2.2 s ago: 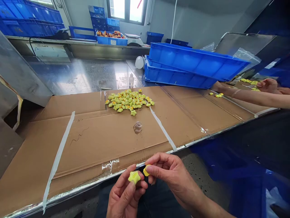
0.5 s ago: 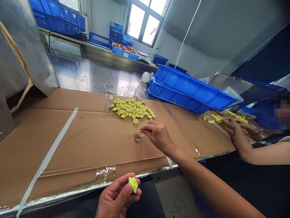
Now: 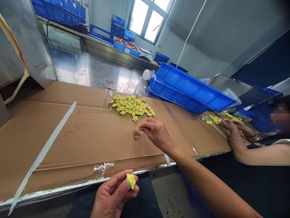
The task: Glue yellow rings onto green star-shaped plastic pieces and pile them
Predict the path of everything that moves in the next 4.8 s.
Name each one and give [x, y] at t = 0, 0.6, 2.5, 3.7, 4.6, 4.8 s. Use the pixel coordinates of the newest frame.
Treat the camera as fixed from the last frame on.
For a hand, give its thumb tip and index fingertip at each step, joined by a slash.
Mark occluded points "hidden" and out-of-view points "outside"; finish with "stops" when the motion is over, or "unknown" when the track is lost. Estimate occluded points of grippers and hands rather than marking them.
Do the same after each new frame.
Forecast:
green plastic star: [131, 180] [131, 181] [133, 173] [136, 181] [139, 191] [135, 183]
yellow plastic ring: [139, 129] [139, 129] [150, 128] [138, 173] [138, 184] [139, 174]
left hand: [133, 179]/[132, 171] [133, 179]/[132, 172] [137, 176]/[132, 164] [140, 184]/[134, 170] [140, 191]/[134, 182] [138, 182]/[134, 174]
right hand: [142, 127]/[139, 129] [142, 127]/[138, 129] [150, 124]/[149, 126] [139, 170]/[138, 171] [140, 179]/[137, 184] [143, 174]/[139, 157]

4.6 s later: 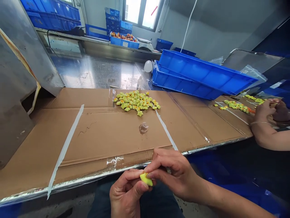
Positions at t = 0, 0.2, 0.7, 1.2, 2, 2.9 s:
green plastic star: [146, 180] [142, 173] [141, 175] [147, 184] [147, 184] [143, 189]
yellow plastic ring: [145, 174] [145, 166] [142, 165] [149, 175] [150, 194] [145, 178]
left hand: [147, 180]/[142, 172] [145, 172]/[141, 166] [142, 173]/[143, 167] [147, 183]/[145, 171] [148, 195]/[134, 180] [147, 193]/[139, 184]
right hand: [147, 169]/[144, 174] [148, 165]/[143, 150] [147, 187]/[149, 153] [152, 191]/[155, 166] [153, 189]/[149, 178] [160, 191]/[152, 191]

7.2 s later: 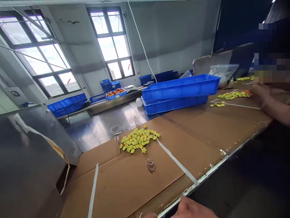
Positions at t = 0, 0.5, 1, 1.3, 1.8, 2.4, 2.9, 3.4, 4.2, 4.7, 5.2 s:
green plastic star: hidden hidden hidden [132, 167] outside outside outside outside outside outside [148, 215]
yellow plastic ring: hidden [183, 154] [181, 155] [180, 155] [166, 211] [167, 217] [167, 217] outside [165, 207] [152, 160] [148, 162]

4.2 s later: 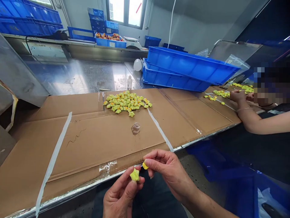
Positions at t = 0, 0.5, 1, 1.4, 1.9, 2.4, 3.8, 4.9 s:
green plastic star: [135, 176] [130, 172] [124, 168] [125, 169] [125, 169] [126, 168] [130, 167] [131, 175]
yellow plastic ring: [145, 165] [141, 123] [135, 124] [135, 124] [135, 124] [138, 122] [142, 122] [132, 169]
right hand: [144, 160]/[144, 161] [142, 121]/[141, 123] [137, 121]/[134, 124] [138, 121]/[135, 125] [138, 121]/[136, 124] [139, 119]/[139, 122] [141, 119]/[143, 120] [131, 167]/[133, 167]

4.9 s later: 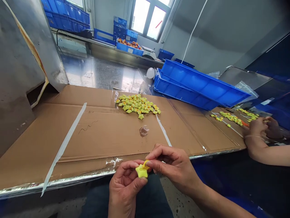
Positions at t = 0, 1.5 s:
yellow plastic ring: [146, 165] [141, 169]
right hand: [146, 163]/[147, 163] [156, 159]/[149, 154]

